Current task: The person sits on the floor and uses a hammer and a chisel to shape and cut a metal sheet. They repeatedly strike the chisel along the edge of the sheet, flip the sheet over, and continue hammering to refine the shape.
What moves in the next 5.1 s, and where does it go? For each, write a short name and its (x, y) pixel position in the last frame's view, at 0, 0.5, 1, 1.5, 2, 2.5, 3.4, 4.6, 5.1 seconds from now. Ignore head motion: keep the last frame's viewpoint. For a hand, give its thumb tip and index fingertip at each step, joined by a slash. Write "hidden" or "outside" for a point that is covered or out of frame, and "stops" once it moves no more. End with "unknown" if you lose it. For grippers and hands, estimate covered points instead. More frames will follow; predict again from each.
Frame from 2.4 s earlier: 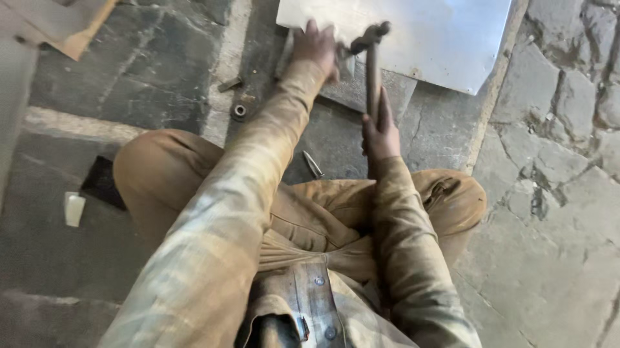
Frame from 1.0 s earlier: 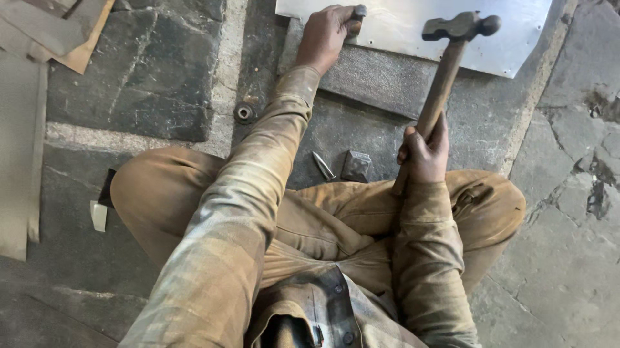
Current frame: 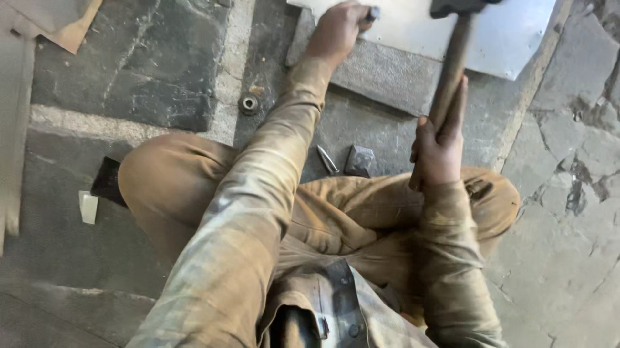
ball-peen hammer with wooden handle: (449, 77) (444, 87) (431, 68) (451, 72) (610, 74) (448, 46) (427, 86) (386, 48) (442, 45)
short steel chisel: (369, 18) (364, 17) (361, 17) (363, 15) (361, 16) (365, 17) (361, 39) hidden (363, 106)
left hand: (369, 10)/(374, 15) (361, 13)/(364, 6) (359, 17)/(362, 19) (364, 17)/(361, 15) (358, 17)/(361, 12) (365, 20)/(367, 10) (364, 51)/(351, 34) outside (356, 106)/(365, 74)
right hand: (425, 128)/(467, 89) (426, 144)/(470, 96) (414, 105)/(450, 49) (429, 125)/(475, 71) (527, 98)/outside (431, 101)/(474, 40) (413, 127)/(445, 89) (386, 98)/(397, 58) (417, 97)/(434, 78)

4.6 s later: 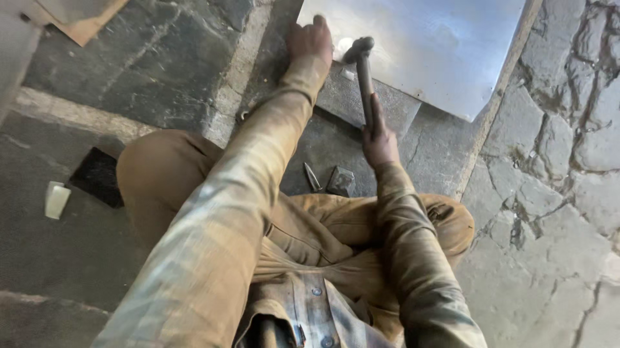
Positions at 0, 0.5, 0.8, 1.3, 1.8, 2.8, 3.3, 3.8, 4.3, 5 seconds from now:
ball-peen hammer with wooden handle: (366, 87) (412, 91) (415, 124) (417, 128) (423, 115) (400, 118) (432, 73) (360, 195) (339, 215) (339, 215)
large notched metal sheet: (417, 43) (417, 43) (417, 43) (417, 43) (417, 43) (417, 43) (417, 43) (417, 43) (433, 10) outside
short steel chisel: hidden (345, 132) (363, 171) stops
tapered steel chisel: (312, 178) (312, 178) (331, 135) (371, 47) (367, 50) (353, 23) (350, 22) (348, 78) (330, 137) (330, 137)
left hand: (322, 20)/(317, 28) (337, 132)/(347, 106) (317, 169)/(317, 162) (369, 50)/(369, 42) (369, 55)/(367, 48) (354, 13)/(348, 24) (360, 26)/(354, 21) (351, 81)/(347, 82) outside (435, 114)/(420, 123)
right hand: (364, 129)/(376, 96) (390, 130)/(404, 116) (383, 139)/(390, 132) (388, 141)/(397, 136) (401, 141)/(424, 124) (390, 142)/(415, 112) (406, 99)/(451, 66) (369, 201)/(369, 180) (424, 92)/(402, 92) (457, 151)/(455, 143)

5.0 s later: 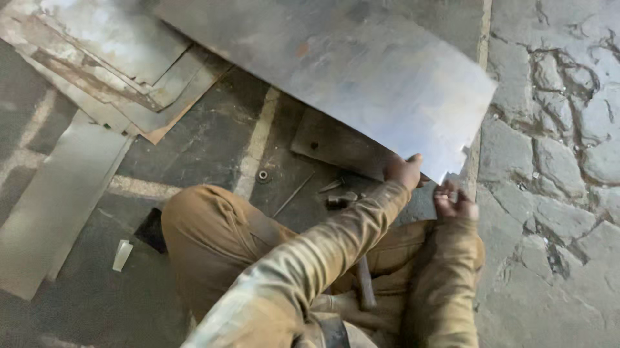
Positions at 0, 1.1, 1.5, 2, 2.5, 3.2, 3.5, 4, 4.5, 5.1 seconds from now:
ball-peen hammer with wooden handle: (363, 266) (363, 266) (369, 255) (447, 199) (473, 205) (454, 186) (408, 210) (485, 157) (414, 145) (393, 151)
large notched metal sheet: (349, 72) (346, 108) (358, 114) stops
short steel chisel: (369, 209) (369, 209) (367, 201) (364, 192) (327, 108) (339, 120) stops
left hand: (419, 155)/(411, 165) (302, 133)/(291, 134) (325, 185)/(325, 184) (360, 189)/(358, 190) (323, 103)/(323, 91) (341, 126)/(342, 125) stops
right hand: (461, 188)/(455, 181) (448, 194)/(453, 190) (348, 222)/(361, 191) (424, 183)/(434, 184) (437, 190)/(444, 191) (421, 206)/(431, 191) (388, 230)/(399, 214) (433, 197)/(471, 163) (402, 182)/(428, 147) (388, 183)/(405, 151)

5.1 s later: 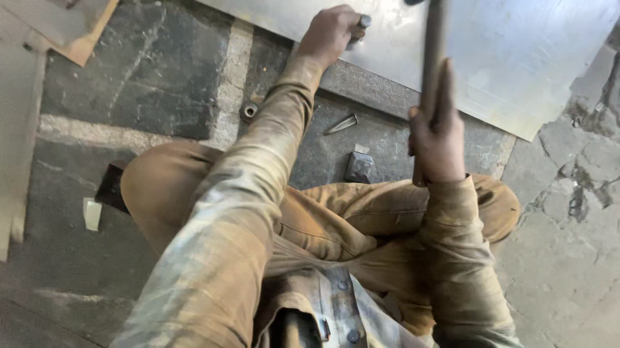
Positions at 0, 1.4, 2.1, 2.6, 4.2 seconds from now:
ball-peen hammer with wooden handle: (432, 72) (460, 129) (406, 99) (524, 81) (435, 108)
short steel chisel: (359, 28) (331, 23) (337, 21) (348, 31) (348, 37)
left hand: (360, 26)/(364, 24) (343, 18)/(338, 16) (347, 18)/(342, 15) (355, 34)/(349, 27) (359, 26)/(353, 31)
right hand: (419, 122)/(453, 78) (399, 133)/(411, 127) (391, 137)/(415, 98) (492, 61)/outside (413, 150)/(449, 114)

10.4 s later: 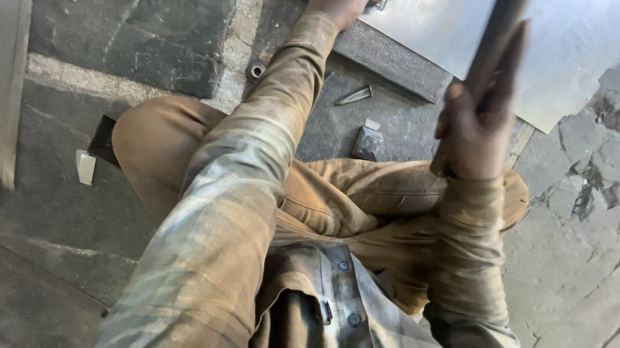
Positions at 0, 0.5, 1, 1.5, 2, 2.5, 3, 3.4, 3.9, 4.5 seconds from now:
ball-peen hammer with wooden handle: (487, 63) (571, 101) (422, 158) (409, 175) (408, 176) (459, 177) (537, 116) (462, 195) (355, 182) (355, 182)
large notched metal sheet: (513, 48) (513, 48) (494, 27) (480, 11) (501, 12) (498, 13) (498, 13) (498, 13) outside outside
short steel chisel: hidden hidden hidden outside (357, 34) (478, 35) (480, 50) (446, 78) hidden hidden
right hand: (465, 93)/(531, 44) (562, 61)/outside (406, 176)/(433, 142) (403, 178)/(413, 150) (404, 178)/(409, 150) (435, 185)/(464, 160) (489, 148)/(544, 124) (448, 199)/(458, 171) (410, 176)/(412, 164) (518, 95)/(519, 81)

